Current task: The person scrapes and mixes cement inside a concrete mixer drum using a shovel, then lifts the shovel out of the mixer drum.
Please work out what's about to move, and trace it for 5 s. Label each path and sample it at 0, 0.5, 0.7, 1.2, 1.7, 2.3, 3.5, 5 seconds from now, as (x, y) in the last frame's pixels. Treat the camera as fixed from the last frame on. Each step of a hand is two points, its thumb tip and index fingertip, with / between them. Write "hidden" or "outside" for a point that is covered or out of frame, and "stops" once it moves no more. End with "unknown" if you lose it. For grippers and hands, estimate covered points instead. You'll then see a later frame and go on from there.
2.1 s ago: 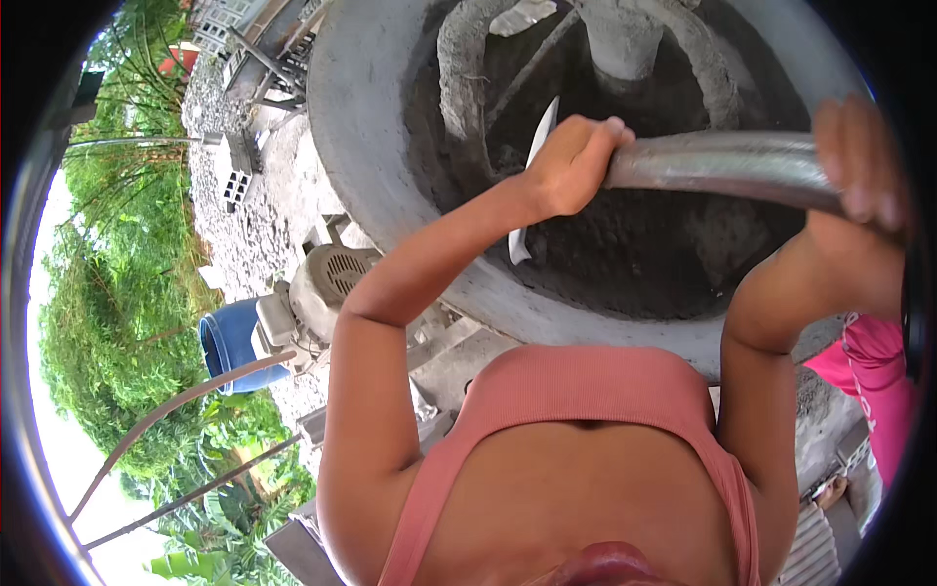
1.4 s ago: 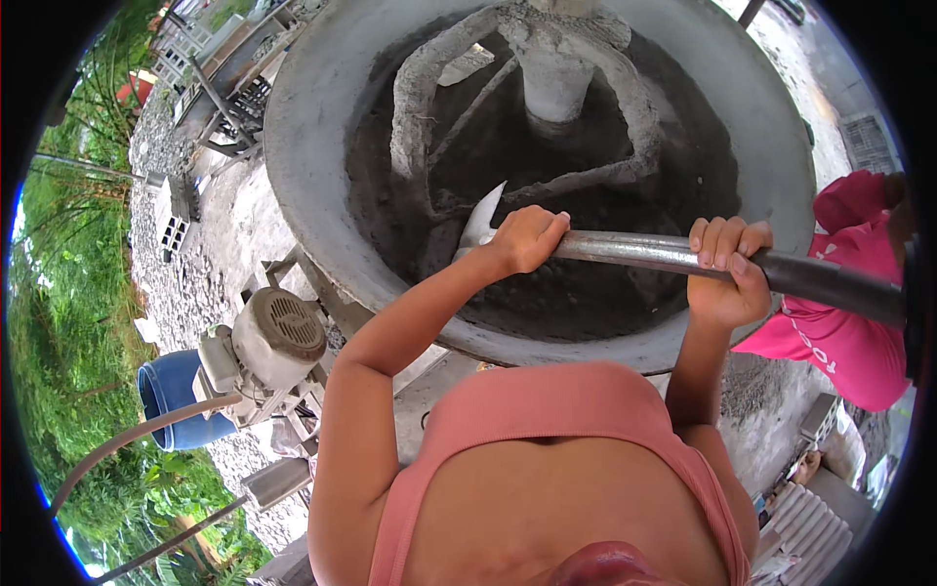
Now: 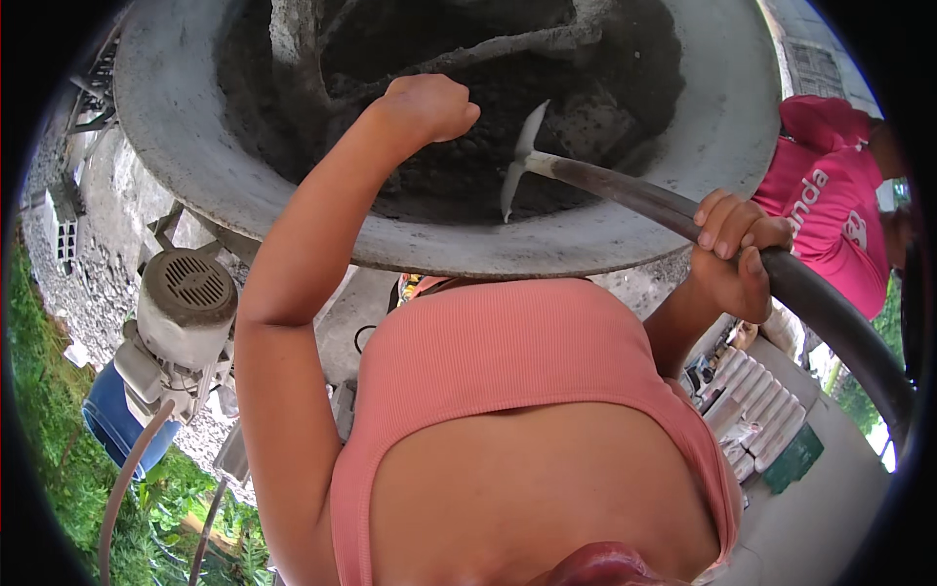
metal shovel with dark handle: (674, 214) (627, 98) (623, 67) (527, 145) (527, 251) (551, 185) (470, 171) (634, 78)
left hand: (462, 105)/(444, 110) (500, 85)/(496, 77) (488, 26)/(507, 27) unknown
right hand: (748, 259)/(748, 246) (652, 46)/(650, 56) (600, 31)/(604, 34) (511, 163)/(531, 130) (517, 261)/(544, 240) (532, 207)/(545, 196) (477, 222)/(503, 198) (681, 464)/(679, 470)

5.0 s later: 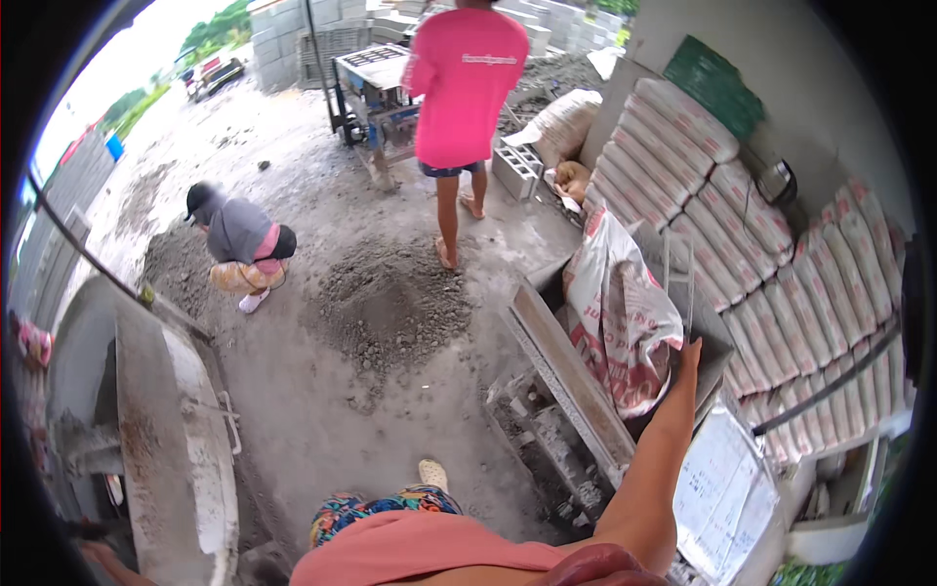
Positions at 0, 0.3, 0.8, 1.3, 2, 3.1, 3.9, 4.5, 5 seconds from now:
metal shovel with dark handle: hidden hidden (107, 538) (101, 553) (144, 579) outside stops
ladder-shaped metal lever: (678, 286) (674, 276) (688, 200) (326, 464) (296, 482) (221, 446) (217, 431) (264, 398) (354, 440)
left hand: (107, 521)/(111, 514) (101, 551)/(103, 542) (103, 530)/(103, 522) unknown
right hand: (687, 330)/(701, 329) (690, 311)/(693, 315) (689, 303)/(692, 317) (356, 498)/(364, 502) (275, 488)/(284, 493) (213, 445)/(212, 450) (217, 438)/(217, 439) (243, 401)/(247, 398) (324, 435)/(327, 438)

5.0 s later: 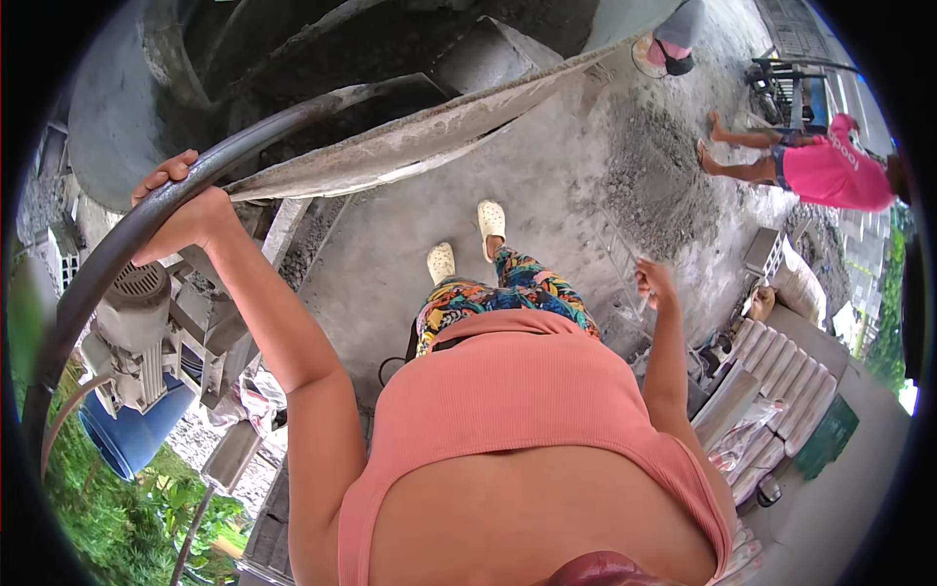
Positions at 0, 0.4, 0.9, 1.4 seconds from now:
metal shovel with dark handle: (190, 179) (191, 160) (163, 139) (130, 168)
ladder-shaped metal lever: (630, 278) (609, 355) (695, 406) hidden
left hand: (122, 262)/(157, 186) (111, 233)/(146, 168) (91, 205)/(114, 154) (122, 186)/(145, 151)
right hand: (638, 261)/(637, 265) (623, 352)/(618, 357) (678, 421)/(681, 415) (734, 458)/(736, 464)

